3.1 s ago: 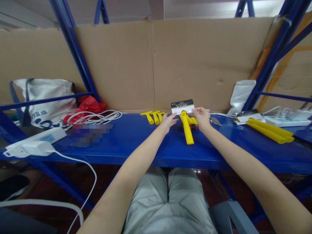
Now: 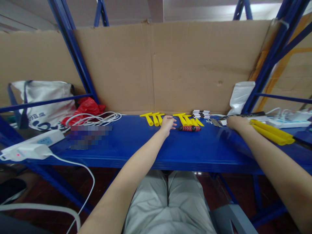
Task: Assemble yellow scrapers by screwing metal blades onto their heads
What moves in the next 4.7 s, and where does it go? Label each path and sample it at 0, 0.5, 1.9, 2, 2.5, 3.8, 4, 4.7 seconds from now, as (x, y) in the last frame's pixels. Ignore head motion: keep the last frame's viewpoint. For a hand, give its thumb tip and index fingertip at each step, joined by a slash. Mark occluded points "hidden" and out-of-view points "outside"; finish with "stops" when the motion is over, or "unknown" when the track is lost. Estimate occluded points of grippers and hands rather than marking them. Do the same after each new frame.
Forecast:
yellow scraper handle: (183, 120) (183, 120) (181, 119) (179, 120) (171, 120) (167, 129) stops
left hand: (173, 120)/(173, 117) (178, 128)/(180, 125) (175, 117)/(176, 117) (174, 114)/(176, 117) (174, 119)/(173, 118) (178, 125)/(176, 123) stops

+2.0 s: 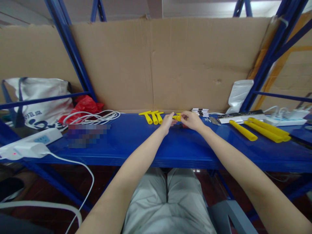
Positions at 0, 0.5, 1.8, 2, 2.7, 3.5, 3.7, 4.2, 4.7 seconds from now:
yellow scraper handle: (177, 118) (169, 118) (166, 126) stops
metal scraper blade: hidden hidden hidden (214, 121) (211, 117) (178, 117) (180, 117) (181, 116) (182, 117)
left hand: (173, 113)/(175, 115) (173, 117)/(172, 116) (177, 124)/(175, 121) (177, 124)/(175, 122) (177, 125)/(176, 122) (177, 124)/(176, 121) (177, 123)/(175, 118) (178, 122)/(180, 116) (178, 122)/(182, 116)
right hand: (181, 118)/(179, 117) (172, 128)/(172, 129) (212, 118)/(217, 117) (214, 122)/(221, 121) (208, 112)/(210, 115) (183, 120)/(187, 122) stops

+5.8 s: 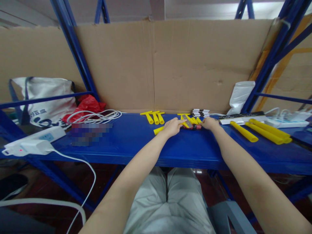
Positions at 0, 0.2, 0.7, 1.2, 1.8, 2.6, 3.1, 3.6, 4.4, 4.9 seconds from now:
yellow clamp plate: (199, 121) (199, 121) (200, 120) (206, 114) (193, 115) (186, 122) stops
right hand: (200, 123)/(202, 124) (201, 123)/(202, 124) (203, 123)/(204, 122) (209, 108)/(207, 109) (191, 112)/(193, 114) (183, 118)/(191, 121) (182, 118)/(189, 121) (186, 118)/(190, 119) unknown

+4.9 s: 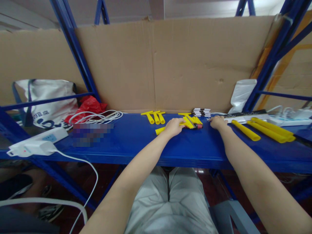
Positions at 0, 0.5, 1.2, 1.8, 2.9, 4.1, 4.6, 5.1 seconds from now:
left hand: (184, 126)/(186, 122) (184, 126)/(186, 123) (186, 127)/(188, 124) (186, 126)/(188, 124) (186, 126)/(189, 124) (183, 124)/(185, 122) (183, 124)/(185, 116) (179, 122)/(183, 114)
right hand: (211, 122)/(208, 120) (202, 118)/(202, 119) (189, 119)/(188, 121) (188, 119)/(189, 115) unknown

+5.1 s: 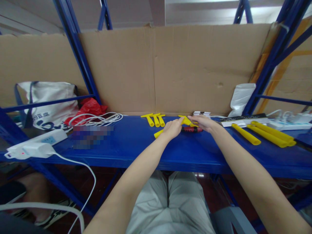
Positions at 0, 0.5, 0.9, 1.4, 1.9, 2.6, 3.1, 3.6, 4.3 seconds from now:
metal scraper blade: hidden (177, 103) (172, 107) (176, 115) (177, 116) hidden hidden hidden hidden
yellow clamp plate: (187, 122) (176, 108) (172, 111) (176, 118) (177, 120) (178, 119) (179, 119) (178, 119) (172, 118)
left hand: (179, 125)/(183, 117) (178, 114)/(178, 114) (177, 116)/(174, 115) (178, 122)/(176, 121) (179, 124)/(178, 123) (180, 124)/(180, 123) (181, 124)/(181, 123) (181, 123)/(181, 122) (175, 123)/(174, 121)
right hand: (188, 117)/(187, 120) (214, 124)/(214, 121) (214, 125)/(211, 124) (211, 124)/(211, 125) (211, 123)/(210, 121) (185, 120)/(184, 121) (185, 120)/(184, 121) (184, 119)/(184, 116) (195, 132)/(194, 129)

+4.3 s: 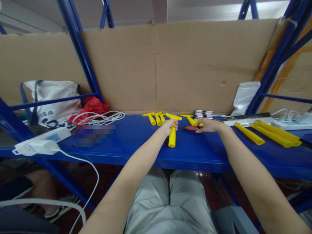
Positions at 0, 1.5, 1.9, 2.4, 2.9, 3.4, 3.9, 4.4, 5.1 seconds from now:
red and black screwdriver: (193, 129) (198, 115) (205, 108) (203, 109) (203, 110) (204, 109) (204, 109) (204, 109) (192, 101)
right hand: (197, 131)/(196, 128) (203, 104)/(208, 109) (216, 98)/(220, 102) (212, 98)/(217, 104) (212, 98)/(217, 104) (212, 99)/(218, 103) (213, 99)/(218, 103) (212, 99)/(218, 103) (198, 88)/(200, 90)

